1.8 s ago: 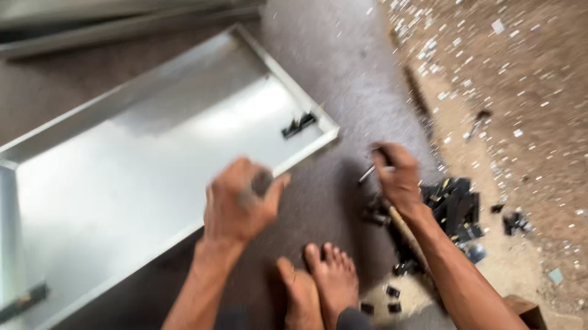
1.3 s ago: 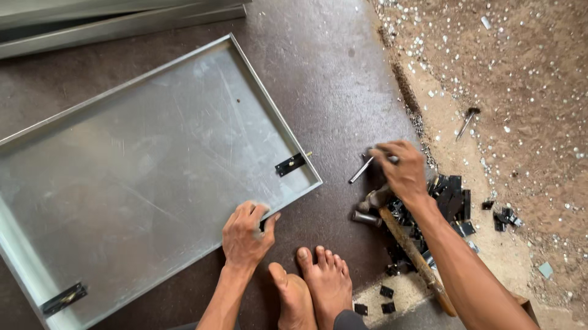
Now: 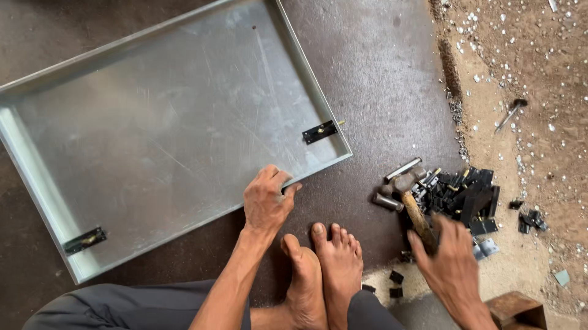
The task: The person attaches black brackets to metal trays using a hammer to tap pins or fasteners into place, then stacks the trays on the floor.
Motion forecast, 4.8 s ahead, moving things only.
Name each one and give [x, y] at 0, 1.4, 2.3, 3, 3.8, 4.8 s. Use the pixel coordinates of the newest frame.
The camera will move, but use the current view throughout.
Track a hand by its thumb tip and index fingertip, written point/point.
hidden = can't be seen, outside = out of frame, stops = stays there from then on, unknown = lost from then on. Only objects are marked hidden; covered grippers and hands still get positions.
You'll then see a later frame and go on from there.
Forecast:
metal tray with two black brackets: [170, 133] [157, 144] [152, 147] [158, 143] stops
wooden-handled ball-peen hammer: [421, 223] [363, 189] [357, 191] [352, 193] [487, 226] [371, 197]
thin steel punch rod: [402, 169] [402, 169] [402, 169] [402, 169] [409, 166] [315, 140]
left hand: [299, 186]/[289, 181] [298, 188]/[293, 185] [298, 189]/[294, 185] [298, 189]/[295, 184] [395, 182]/[407, 168] [313, 149]/[322, 137]
right hand: [413, 235]/[435, 215] [379, 225]/[378, 243] [375, 224]/[374, 241] [375, 224]/[373, 237] [479, 269]/[457, 271] [396, 239]/[401, 259]

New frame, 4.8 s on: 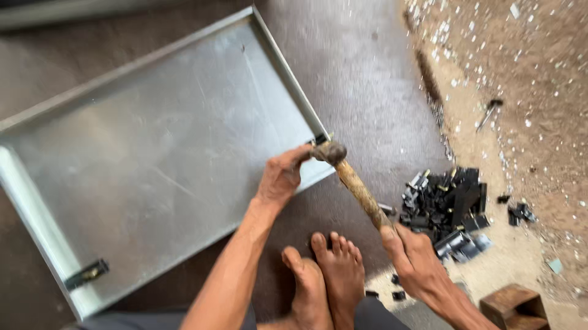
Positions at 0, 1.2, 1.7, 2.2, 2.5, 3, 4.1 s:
metal tray with two black brackets: [165, 165] [165, 165] [164, 165] [164, 159] [172, 165] [165, 165] outside
wooden-handled ball-peen hammer: [364, 197] [348, 197] [363, 196] [360, 196] [401, 171] [371, 164] [371, 164]
thin steel punch rod: [306, 149] [263, 116] [257, 117] [248, 109] [322, 165] [342, 200] [342, 200]
left hand: [305, 157]/[313, 146] [301, 149]/[275, 132] [301, 145]/[274, 127] [300, 150]/[275, 131] [345, 152]/[322, 147] [302, 149]/[286, 141] outside
right hand: [392, 235]/[399, 253] [371, 223]/[374, 237] [388, 226]/[386, 239] [385, 235]/[385, 246] [414, 200]/[425, 212] [312, 190]/[308, 169] outside

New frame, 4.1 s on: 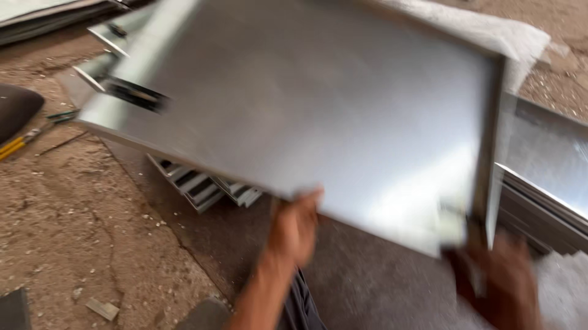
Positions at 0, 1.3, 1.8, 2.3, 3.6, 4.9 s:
metal tray with two black brackets: [312, 115] outside outside hidden hidden hidden
shiny scuffed metal tray: [549, 151] [554, 113] [550, 126] [543, 137] [424, 216] [423, 229]
left hand: [320, 205]/[321, 202] [243, 29]/[231, 17] [395, 239]/[397, 239] [503, 225]/[481, 220] [424, 268]/[418, 268] [468, 280]/[477, 272]
right hand: [442, 239]/[455, 202] [511, 158]/[517, 150] [531, 173]/[541, 158] [518, 179]/[523, 168] [462, 319]/[464, 306] outside

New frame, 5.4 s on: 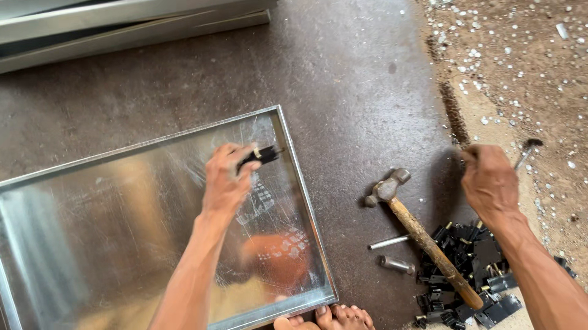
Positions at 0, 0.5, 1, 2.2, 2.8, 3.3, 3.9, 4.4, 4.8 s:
wooden-handled ball-peen hammer: [428, 244] [428, 244] [428, 244] [360, 187] [333, 175] [333, 166] [432, 173] [392, 188] [373, 159]
thin steel punch rod: [389, 242] [389, 242] [389, 242] [389, 242] [389, 242] [389, 242] [391, 221] [275, 120] [277, 117]
black latch bracket with brass pin: [263, 156] [265, 145] [266, 140] [276, 143] [270, 144] [272, 142] [283, 138] stops
left hand: [255, 166]/[253, 145] [268, 157]/[264, 142] [270, 154]/[265, 143] [285, 155]/[276, 142] [277, 150]/[276, 145] [277, 151]/[275, 145] [373, 228]/[380, 214] [290, 122]/[289, 110] [286, 128]/[289, 112]
right hand: [466, 153]/[470, 155] [308, 139]/[302, 129] [288, 158]/[299, 154] [381, 222]/[381, 227] [351, 197]/[363, 214] [354, 196]/[363, 217] [442, 213]/[434, 238] [413, 225]/[410, 252] [413, 197]/[425, 198]

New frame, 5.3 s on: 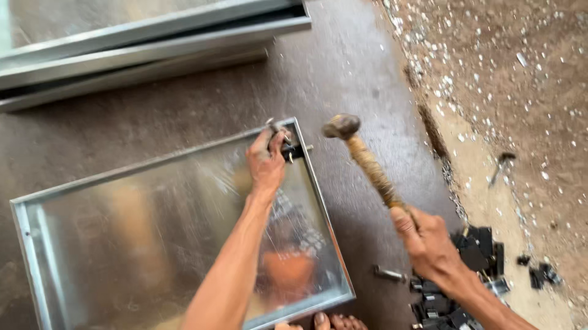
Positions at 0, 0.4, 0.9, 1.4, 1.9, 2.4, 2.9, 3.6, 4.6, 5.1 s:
shiny scuffed metal tray: [179, 248] [179, 248] [179, 248] [179, 248] [179, 248] [179, 248] [179, 248] [169, 246] [171, 256] [172, 244]
wooden-handled ball-peen hammer: [379, 179] [400, 214] [394, 224] [365, 168] [348, 178] [398, 243] [398, 243] [398, 243] [387, 231] [359, 191]
thin steel punch rod: [276, 129] [404, 107] stops
short thick steel punch: [390, 274] [344, 209] [285, 128] [292, 136] [296, 136] [350, 14] stops
black latch bracket with brass pin: [293, 151] [293, 151] [293, 151] [293, 151] [293, 151] [293, 138] [290, 144] [280, 137] stops
left hand: [286, 135]/[288, 128] [380, 277]/[387, 260] [290, 134]/[291, 120] [287, 143]/[289, 125] [287, 134]/[294, 123] [296, 160]/[291, 139] [282, 151]/[277, 140] [253, 317]/[245, 306] [265, 313]/[253, 314] [259, 144]/[239, 122]
right hand: [396, 212]/[407, 236] [420, 241]/[427, 258] [411, 250]/[415, 271] [396, 212]/[390, 218] [376, 206]/[388, 222] [429, 201]/[428, 191] [436, 156]/[438, 150] [416, 210]/[416, 201] [394, 246]/[412, 226] [380, 238]/[378, 235]

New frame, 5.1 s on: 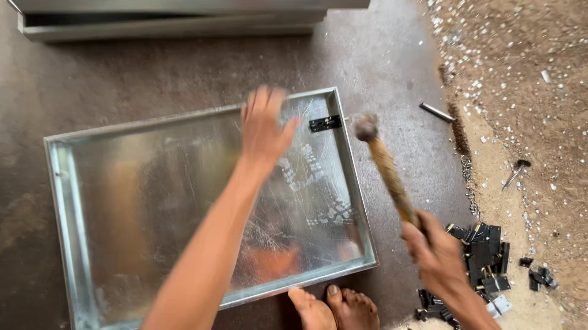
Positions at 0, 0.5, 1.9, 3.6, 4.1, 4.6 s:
shiny scuffed metal tray: [211, 211] [210, 217] [208, 214] [218, 203] [209, 191] [206, 196]
wooden-handled ball-peen hammer: [391, 183] [364, 181] [361, 182] [364, 172] [406, 193] [413, 226]
left hand: [302, 129]/[286, 105] [317, 133]/[293, 100] [316, 129]/[293, 102] [319, 126]/[297, 75] [322, 111]/[300, 92] [310, 265]/[283, 255]
right hand: [408, 229]/[403, 228] [380, 211]/[380, 225] [379, 208]/[380, 228] [420, 201]/[435, 191] [417, 232]/[427, 237] [377, 232]/[382, 218]

